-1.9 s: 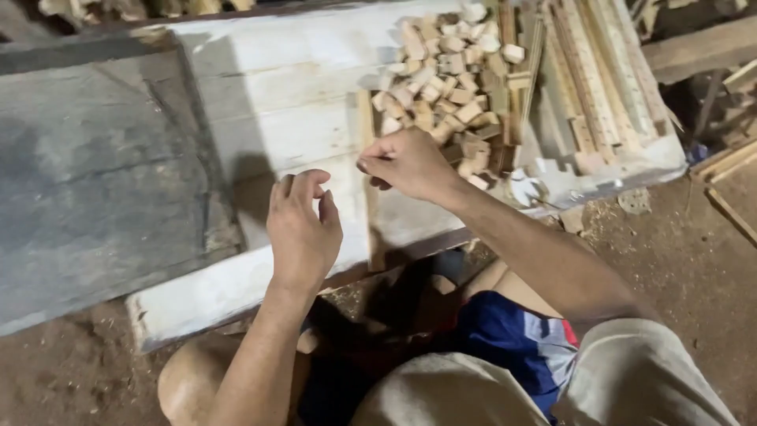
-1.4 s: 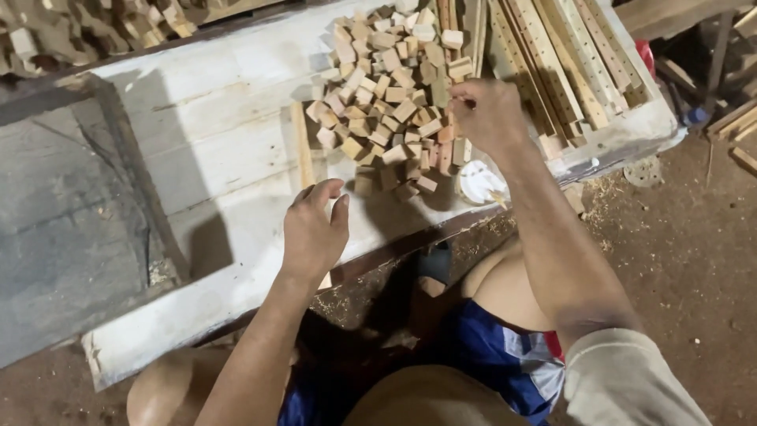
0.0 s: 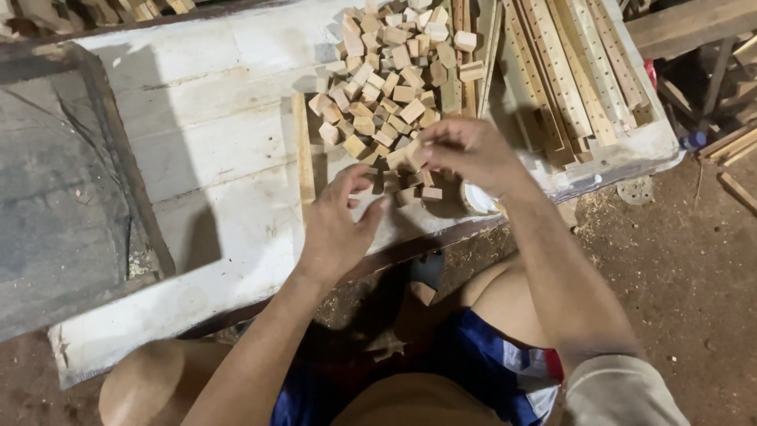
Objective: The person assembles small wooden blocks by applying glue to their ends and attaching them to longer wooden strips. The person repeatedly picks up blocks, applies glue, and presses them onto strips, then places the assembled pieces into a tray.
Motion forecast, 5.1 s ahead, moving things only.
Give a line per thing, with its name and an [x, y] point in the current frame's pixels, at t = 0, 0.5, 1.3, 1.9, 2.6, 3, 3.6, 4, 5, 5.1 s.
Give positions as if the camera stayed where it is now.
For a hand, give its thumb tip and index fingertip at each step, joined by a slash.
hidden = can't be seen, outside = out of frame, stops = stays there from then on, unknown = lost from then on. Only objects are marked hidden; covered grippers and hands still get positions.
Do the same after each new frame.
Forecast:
small tan wooden block: [415, 154] [353, 202] [340, 205] [364, 211] [356, 212] hidden hidden hidden hidden hidden
small pinkish wooden block: hidden [416, 138] [409, 165] [405, 200] [375, 207] [370, 213] [345, 206] [342, 142] [297, 127] [301, 128]
left hand: [386, 207]/[370, 174] [354, 220]/[345, 193] [336, 225]/[332, 195] [366, 230]/[366, 195] [367, 219]/[362, 204] [368, 231]/[371, 206] [343, 211]/[338, 194] [337, 146]/[331, 129] [293, 132]/[288, 121] [297, 133]/[292, 123]
right hand: [424, 156]/[421, 142] [418, 138]/[416, 131] [423, 160]/[421, 157] [409, 218]/[424, 223] [373, 229]/[399, 237] [377, 238]/[395, 237] [372, 154]/[386, 106] [396, 169]/[388, 141] [406, 77]/[403, 56] [392, 82]/[386, 67]

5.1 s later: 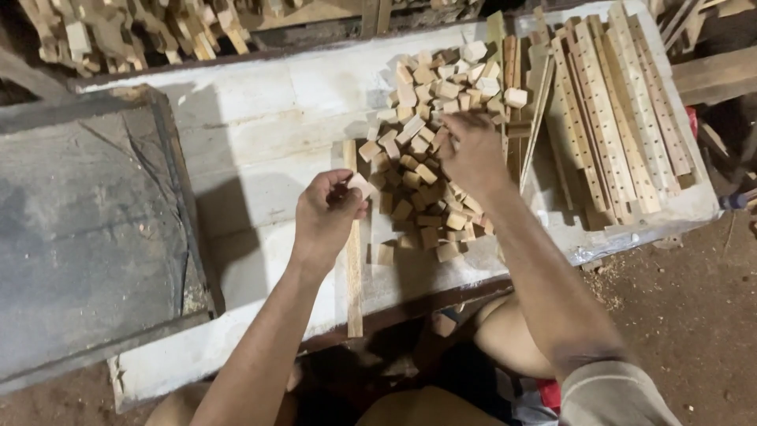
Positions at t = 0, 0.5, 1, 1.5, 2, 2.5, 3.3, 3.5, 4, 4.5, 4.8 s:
small pinkish wooden block: [360, 186] [367, 187] [396, 232] [412, 292] [421, 296] [483, 292] [513, 292] [514, 297] [506, 301] [491, 302] [425, 290]
small pinkish wooden block: hidden hidden [421, 227] [426, 282] hidden hidden hidden hidden hidden hidden hidden
thin glue applicator stick: [544, 280] [544, 280] [544, 280] [544, 280] [558, 283] [572, 286] [554, 302] [543, 308] [537, 307] [518, 326] [509, 297]
left hand: [357, 194]/[349, 179] [363, 190]/[355, 174] [396, 240]/[398, 215] [409, 300]/[408, 275] [424, 311]/[418, 283] [494, 309]/[473, 280] [512, 306]/[501, 272] [512, 311]/[504, 275] [503, 317]/[499, 279] [489, 314]/[484, 283] [426, 305]/[419, 274]
right hand: [445, 138]/[440, 124] [406, 112]/[405, 110] [423, 241]/[413, 212] [447, 303]/[421, 267] [485, 279]/[485, 269] [559, 287]/[557, 289] [554, 294]/[547, 304] [545, 306]/[536, 303] [537, 307]/[533, 304] [521, 321]/[514, 315] [511, 299]/[506, 298]

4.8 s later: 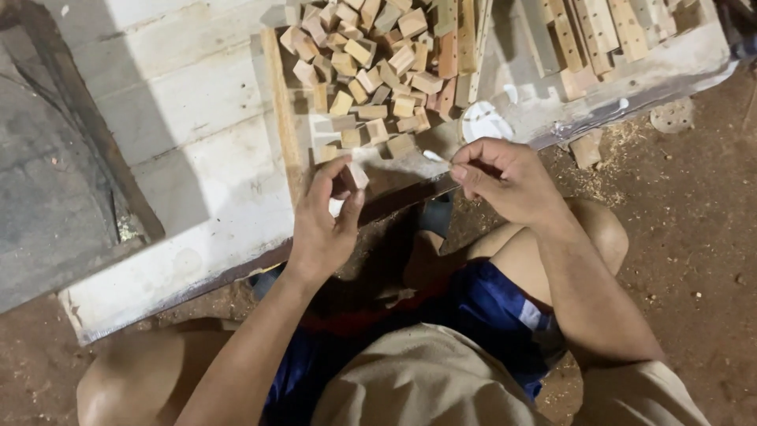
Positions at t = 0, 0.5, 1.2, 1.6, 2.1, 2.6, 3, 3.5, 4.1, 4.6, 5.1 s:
small pinkish wooden block: [356, 175] [361, 197] hidden hidden hidden hidden hidden hidden hidden [358, 197] [358, 197]
small pinkish wooden block: hidden [379, 179] [420, 174] [451, 170] [441, 174] [437, 176] [435, 176] [445, 166] [423, 159] [371, 169] [384, 154]
thin glue applicator stick: [441, 160] [505, 128] [509, 135] [472, 171] [458, 176] [452, 189] [453, 173] [500, 133] [500, 142] stops
left hand: [358, 191]/[347, 158] [364, 214]/[351, 187] [390, 190]/[384, 164] [458, 189]/[447, 149] [437, 190]/[433, 151] [431, 194]/[431, 155] [430, 191]/[430, 154] [447, 184]/[435, 148] [359, 176]/[347, 138] [302, 201]/[283, 195] [312, 190]/[305, 178]
right hand: [456, 173]/[454, 174] [508, 135]/[507, 128] [530, 142]/[522, 150] [496, 179]/[488, 183] [481, 185]/[475, 183] [471, 200]/[466, 194] [472, 184]/[468, 176] [508, 149]/[506, 140] [436, 160]/[427, 176] [379, 170]/[382, 181] [388, 153]/[390, 169]

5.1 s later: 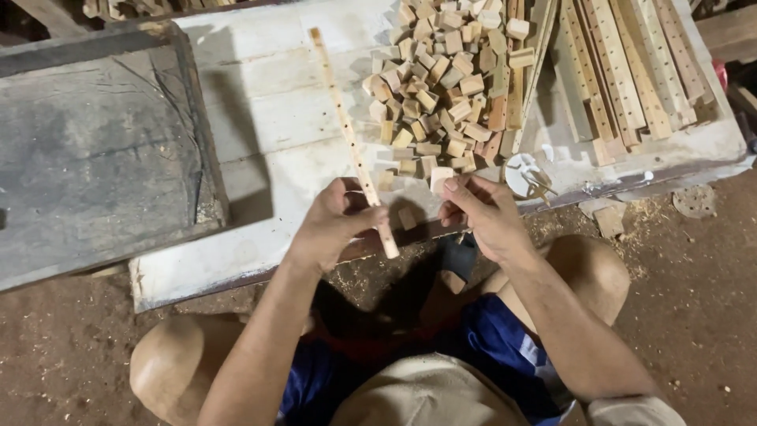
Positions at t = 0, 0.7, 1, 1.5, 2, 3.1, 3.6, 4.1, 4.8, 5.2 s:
long wooden strip with holes: [354, 144] [420, 158] [450, 204] [463, 232] [469, 248] [485, 250] [480, 256] [478, 262] [477, 246] [472, 249]
small pinkish wooden block: [442, 180] [488, 182] [490, 175] [482, 190] [483, 229] [477, 230] [465, 240] [461, 244] [462, 228] [457, 231]
left hand: [381, 198]/[372, 190] [454, 222]/[450, 205] [479, 253]/[480, 242] [457, 218]/[455, 219] [453, 261]/[454, 205] [475, 252]/[459, 201] [468, 255]/[458, 213] [471, 258]/[460, 213] [480, 255]/[457, 193] [470, 246]/[459, 207]
right hand: [447, 179]/[445, 194] [494, 184]/[487, 186] [494, 182]/[486, 178] [477, 204]/[491, 201] [483, 249]/[506, 237] [492, 249]/[507, 232] [467, 252]/[484, 237] [470, 248]/[478, 247] [460, 245]/[476, 228] [467, 237]/[473, 238]

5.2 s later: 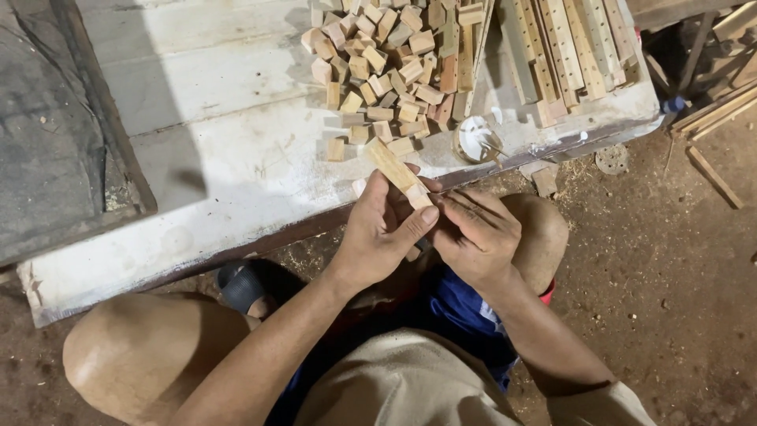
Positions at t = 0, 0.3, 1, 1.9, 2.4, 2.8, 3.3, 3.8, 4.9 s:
long wooden strip with holes: [433, 215] [433, 216] [430, 217] [336, 196] [323, 213] [360, 234] [416, 246] stops
small pinkish wooden block: [360, 187] [360, 187] [360, 187] [360, 187] [360, 187] [385, 182] [423, 211] [407, 230] [404, 227]
small pinkish wooden block: [419, 198] [418, 197] [409, 193] [350, 281] [366, 276] [407, 277] [459, 301] hidden hidden
left hand: [434, 212]/[419, 171] [432, 212]/[419, 172] [421, 208]/[407, 178] [339, 237]/[339, 232] [296, 186]/[295, 189] [337, 199]/[331, 193] [394, 238]/[393, 200] [421, 241]/[400, 205] [416, 241]/[390, 200]
right hand: [428, 203]/[435, 203] [430, 203]/[434, 204] [421, 199]/[426, 194] [378, 200]/[385, 179] [389, 201]/[369, 177] [376, 205]/[385, 166] [415, 226]/[422, 193] [415, 233]/[430, 229] [409, 237]/[425, 230]

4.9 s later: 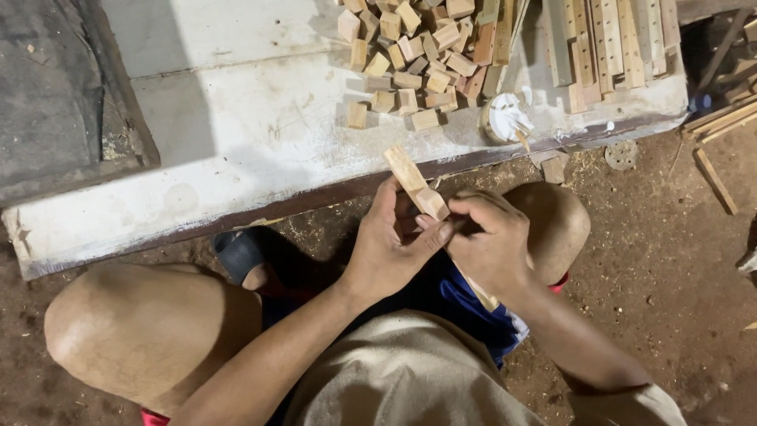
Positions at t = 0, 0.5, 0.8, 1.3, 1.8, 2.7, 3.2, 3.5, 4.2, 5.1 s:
long wooden strip with holes: [442, 227] [440, 230] [440, 231] [438, 229] [437, 228] [439, 229] [439, 230] [441, 230] [436, 226] [424, 220]
small pinkish wooden block: [432, 205] [428, 209] [427, 209] [426, 207] [424, 203] [427, 204] [427, 204] [430, 205] [415, 195] [400, 178]
left hand: [446, 221]/[418, 175] [443, 221]/[425, 183] [444, 223]/[427, 185] [442, 218]/[427, 184] [436, 215]/[426, 187] [434, 213]/[424, 178] [438, 215]/[427, 179] [438, 214]/[427, 178] [423, 201]/[414, 170] [411, 186]/[401, 160]
right hand: [433, 216]/[450, 210] [437, 213]/[443, 226] [439, 212]/[446, 228] [439, 209]/[445, 230] [441, 212]/[446, 230] [435, 210]/[439, 221] [439, 212]/[444, 224] [440, 210]/[445, 219] [424, 214]/[432, 195] [414, 194]/[417, 193]

